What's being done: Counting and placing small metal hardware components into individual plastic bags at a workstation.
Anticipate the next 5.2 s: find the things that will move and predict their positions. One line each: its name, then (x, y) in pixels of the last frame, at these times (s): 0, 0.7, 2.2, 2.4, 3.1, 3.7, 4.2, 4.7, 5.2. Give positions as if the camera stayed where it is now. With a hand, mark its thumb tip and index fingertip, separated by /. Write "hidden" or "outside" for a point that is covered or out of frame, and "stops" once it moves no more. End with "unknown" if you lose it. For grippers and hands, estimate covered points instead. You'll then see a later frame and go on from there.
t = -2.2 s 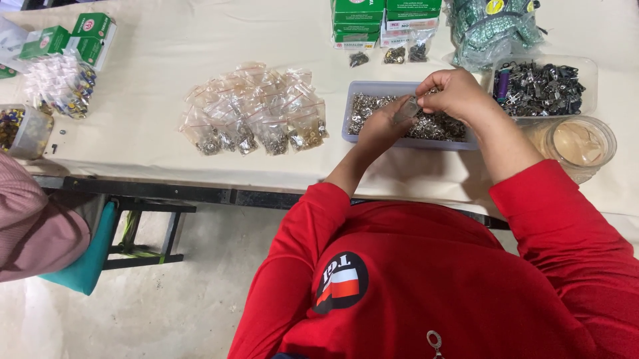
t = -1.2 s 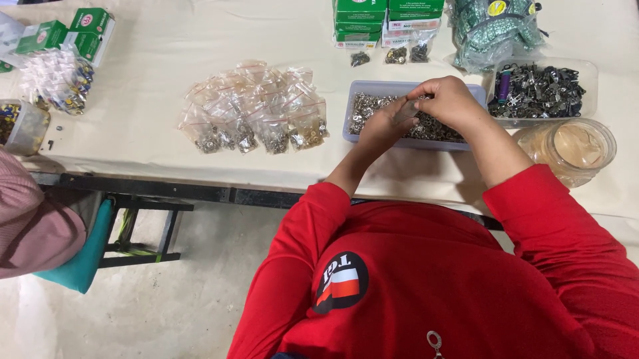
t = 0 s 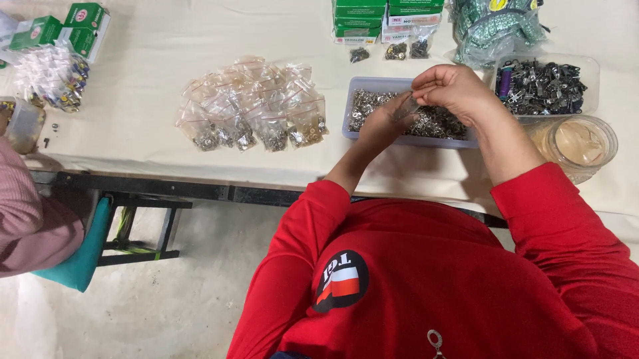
left hand: (415, 117)/(417, 91) (415, 119)/(413, 95) (401, 104)/(395, 82) (406, 111)/(400, 88) (412, 117)/(411, 94) stops
right hand: (424, 101)/(415, 85) (420, 98)/(393, 88) (434, 125)/(413, 120) (433, 126)/(421, 120) (429, 91)/(429, 84) (426, 93)/(426, 84) (429, 88)/(431, 80) (429, 87)/(431, 79) (421, 94)/(419, 86)

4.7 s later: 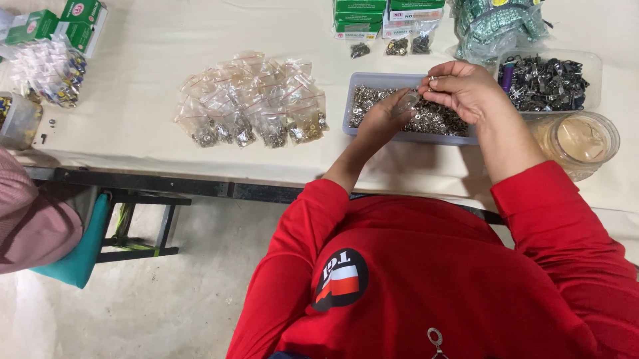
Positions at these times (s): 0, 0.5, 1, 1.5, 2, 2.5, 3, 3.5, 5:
small clear zip bag: (404, 105) (404, 104) (403, 105) (402, 106) (403, 104) (381, 97) (393, 117) (401, 119) (207, 122)
left hand: (413, 113)/(410, 89) (415, 111)/(409, 88) (412, 114)/(412, 88) (412, 114)/(413, 90) (415, 111)/(415, 98) (368, 87)/(379, 65) (389, 99)/(388, 69) (407, 138)/(407, 89) (251, 135)/(215, 123)
right hand: (430, 83)/(432, 75) (422, 91)/(421, 83) (419, 98)/(411, 89) (418, 97)/(410, 91) (416, 90)/(401, 87) (413, 131)/(395, 115) (418, 109)/(409, 97) (411, 113)/(415, 109) unknown

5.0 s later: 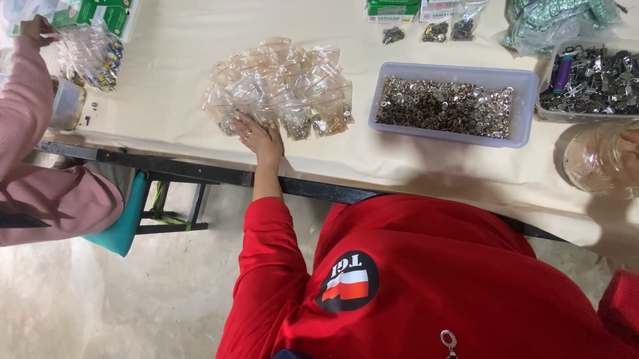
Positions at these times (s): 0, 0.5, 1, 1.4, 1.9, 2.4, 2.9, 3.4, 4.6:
small clear zip bag: hidden hidden hidden hidden hidden (465, 145) (441, 153) (443, 151) (438, 180)
left hand: (274, 125)/(239, 113) (273, 122)/(237, 112) (334, 130)/(299, 104) (330, 120)/(297, 94) (342, 118)/(301, 86) (460, 166)/(460, 124) (439, 149)/(453, 150) (436, 153)/(446, 133) (436, 174)/(442, 179)

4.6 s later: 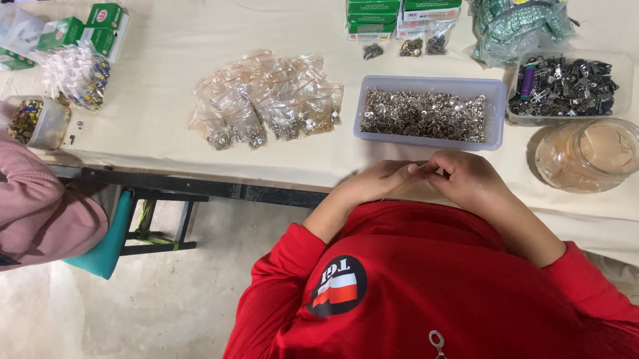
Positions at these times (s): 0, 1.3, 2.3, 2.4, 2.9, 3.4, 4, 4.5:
small clear zip bag: (423, 170) (351, 123) (401, 108) (403, 107) (407, 110) stops
handful of silver snap fasteners: hidden hidden hidden (429, 110) (445, 108) (444, 103) (440, 104) (434, 104)
left hand: (420, 159)/(427, 169) (359, 125)/(357, 99) (412, 118)/(404, 90) (414, 119)/(406, 90) (414, 123)/(411, 95) (417, 121)/(414, 95) (420, 119)/(419, 99) (419, 118)/(417, 102)
right hand: (428, 176)/(425, 173) (381, 123)/(374, 125) (428, 122)/(426, 110) (433, 117)/(429, 112) (444, 105)/(443, 97) (437, 97)/(434, 90) (429, 96)/(426, 89) (424, 96)/(422, 89)

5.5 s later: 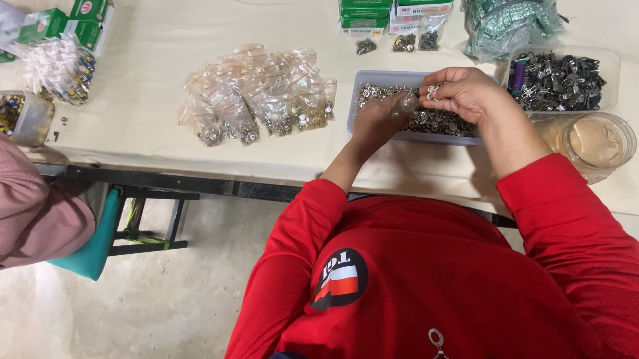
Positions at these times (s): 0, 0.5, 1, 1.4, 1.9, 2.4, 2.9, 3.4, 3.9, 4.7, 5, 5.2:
right hand: (431, 94)/(426, 80) (422, 99)/(415, 86) (433, 98)/(420, 84) (429, 83)/(424, 77) (420, 97)/(413, 87) (430, 93)/(421, 82) (438, 94)/(427, 80) (420, 95)/(410, 88) (430, 91)/(426, 83) (435, 95)/(429, 91) (422, 98)/(407, 94) (421, 91)/(417, 84)

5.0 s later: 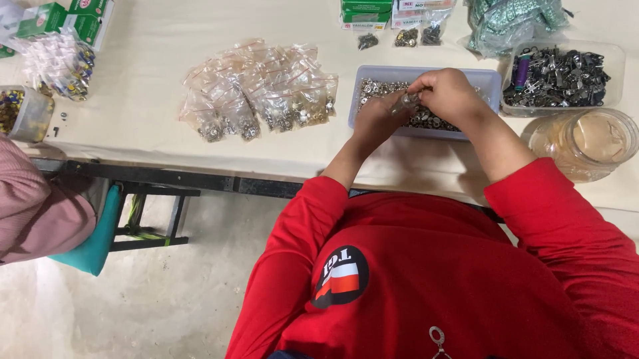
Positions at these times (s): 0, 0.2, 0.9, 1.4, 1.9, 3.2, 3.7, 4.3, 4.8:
right hand: (424, 95)/(409, 91) (423, 88)/(419, 81) (433, 82)/(425, 68) (433, 56)/(408, 58) (431, 116)/(426, 109) (417, 90)/(415, 86) (420, 95)/(417, 89) (414, 93)/(412, 87) (417, 95)/(412, 85)

